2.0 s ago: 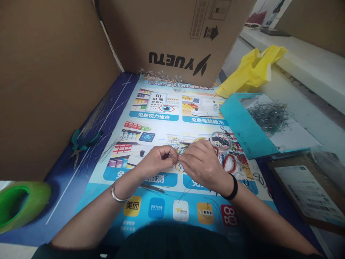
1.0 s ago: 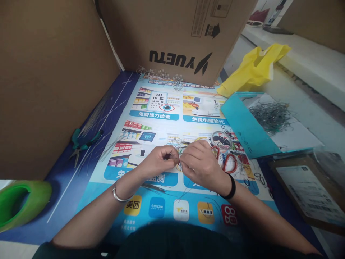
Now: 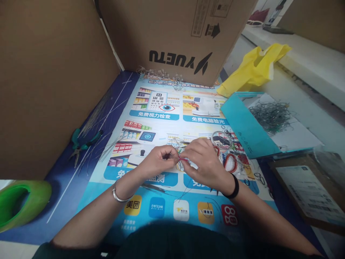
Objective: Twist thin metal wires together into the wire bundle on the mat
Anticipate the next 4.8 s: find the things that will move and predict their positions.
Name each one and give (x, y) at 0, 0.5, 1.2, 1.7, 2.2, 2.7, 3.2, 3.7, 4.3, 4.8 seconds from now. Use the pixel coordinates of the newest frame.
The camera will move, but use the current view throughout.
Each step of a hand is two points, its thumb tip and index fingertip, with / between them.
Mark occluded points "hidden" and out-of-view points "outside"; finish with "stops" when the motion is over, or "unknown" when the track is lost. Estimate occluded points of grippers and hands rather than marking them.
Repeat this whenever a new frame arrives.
tangled bundle of thin wires: (179, 155) (180, 154) (181, 155) (180, 154) (179, 154) (180, 153) (181, 155) (184, 150) (180, 146) (173, 138)
thin pink wire strand: (180, 158) (183, 154) (183, 156) (181, 155) (183, 156) (185, 156) (184, 170) (249, 132) (208, 144) (174, 142)
left hand: (178, 161)/(175, 162) (179, 155)/(176, 163) (177, 158)/(177, 164) (176, 157)/(177, 164) (177, 158)/(177, 164) (175, 159)/(176, 164) (177, 157)/(178, 164) (178, 151)/(180, 154) (173, 147)/(175, 147) (171, 144)/(171, 137)
right hand: (184, 159)/(181, 159) (187, 154)/(186, 156) (187, 155)/(184, 158) (185, 158)/(184, 159) (184, 158)/(185, 162) (190, 153)/(190, 156) (195, 163)/(193, 168) (264, 133)/(261, 136) (218, 142)/(216, 145) (183, 141)/(180, 144)

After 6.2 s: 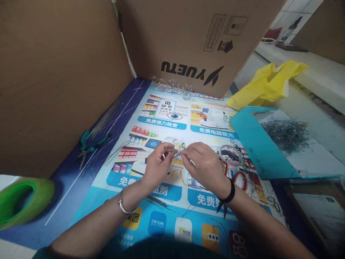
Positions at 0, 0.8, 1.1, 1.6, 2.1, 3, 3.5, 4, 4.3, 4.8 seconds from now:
left hand: (174, 152)/(173, 147) (171, 157)/(179, 149) (172, 155)/(178, 149) (175, 156)/(178, 149) (177, 156)/(181, 152) (175, 156)/(179, 156) (175, 156)/(178, 156) (170, 157)/(178, 154) (169, 156)/(177, 153) (169, 156)/(176, 153)

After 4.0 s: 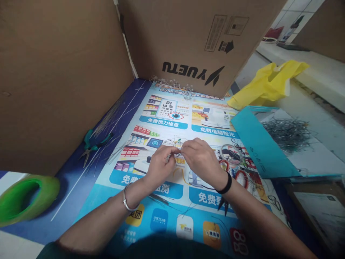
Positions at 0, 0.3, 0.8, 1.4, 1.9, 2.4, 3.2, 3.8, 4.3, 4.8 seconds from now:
tangled bundle of thin wires: (180, 151) (178, 151) (177, 150) (177, 150) (178, 149) (179, 151) (180, 152) (179, 157) (181, 158) (181, 162)
left hand: (171, 155)/(180, 153) (171, 154)/(179, 151) (170, 154)/(177, 151) (174, 152)/(177, 152) (174, 152)/(177, 153) (171, 157)/(175, 158) (174, 154)/(177, 159) (176, 152)/(177, 159) (180, 156)/(180, 157) (178, 160)/(181, 163)
right hand: (183, 151)/(182, 154) (182, 150)/(180, 153) (182, 150)/(179, 154) (181, 150)/(178, 151) (179, 152)/(180, 152) (185, 154)/(180, 154) (187, 153)/(181, 154) (183, 155)/(184, 159) (185, 155)/(186, 160) (183, 161)/(184, 164)

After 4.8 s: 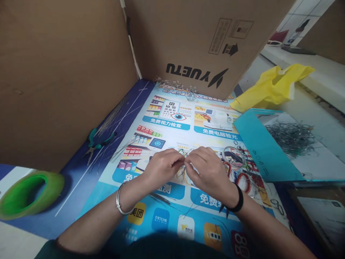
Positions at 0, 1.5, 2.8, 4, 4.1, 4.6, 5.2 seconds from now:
tangled bundle of thin wires: (184, 163) (183, 164) (183, 159) (185, 167) (186, 168) (181, 169) (181, 170)
left hand: (181, 160)/(183, 164) (179, 162)/(179, 163) (171, 146)/(171, 148) (181, 165)/(177, 171) (182, 168)/(179, 174) (182, 161)/(182, 162) (182, 165)/(182, 167)
right hand: (186, 161)/(187, 165) (188, 164)/(186, 165) (195, 160)/(192, 165) (193, 158)/(190, 163) (192, 159)/(190, 164) (190, 161)/(188, 165) (188, 168)/(186, 171)

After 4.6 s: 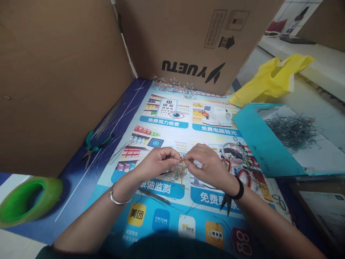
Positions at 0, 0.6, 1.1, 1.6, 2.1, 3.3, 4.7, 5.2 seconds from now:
left hand: (179, 161)/(180, 162) (180, 165)/(179, 167) (179, 165)/(178, 167) (178, 167)/(179, 169) (180, 167)/(179, 170) (176, 167)/(177, 171) (180, 166)/(175, 166) (179, 166)/(176, 168)
right hand: (188, 160)/(186, 164) (186, 167)/(184, 170) (189, 161)/(183, 160) (186, 163)/(185, 168) (190, 164)/(188, 166) (184, 171)/(179, 170) (181, 171)/(178, 174) (178, 168)/(181, 170)

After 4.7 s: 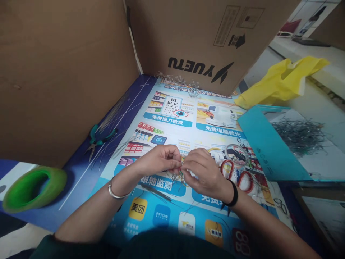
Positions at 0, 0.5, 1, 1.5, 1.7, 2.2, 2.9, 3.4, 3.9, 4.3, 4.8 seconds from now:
tangled bundle of thin wires: (178, 171) (179, 172) (179, 172) (180, 172) (180, 172) (180, 172) (181, 172) (182, 172) (181, 167) (182, 166) (183, 161)
left hand: (184, 164)/(179, 164) (184, 164)/(180, 165) (185, 165)/(180, 165) (182, 166)/(183, 163) (180, 167)/(181, 163) (180, 166)/(181, 164) (178, 167)/(180, 163) (180, 166)/(181, 162) (174, 159)/(176, 156) (174, 159)/(177, 159) (176, 157)/(174, 155)
right hand: (185, 169)/(182, 172) (182, 166)/(185, 168) (181, 166)/(185, 168) (185, 164)/(186, 166) (186, 165)/(185, 167) (186, 165)/(185, 167) (188, 165)/(187, 169) (188, 165)/(187, 169) (188, 164)/(187, 168) (188, 165)/(186, 169) (192, 158)/(191, 161)

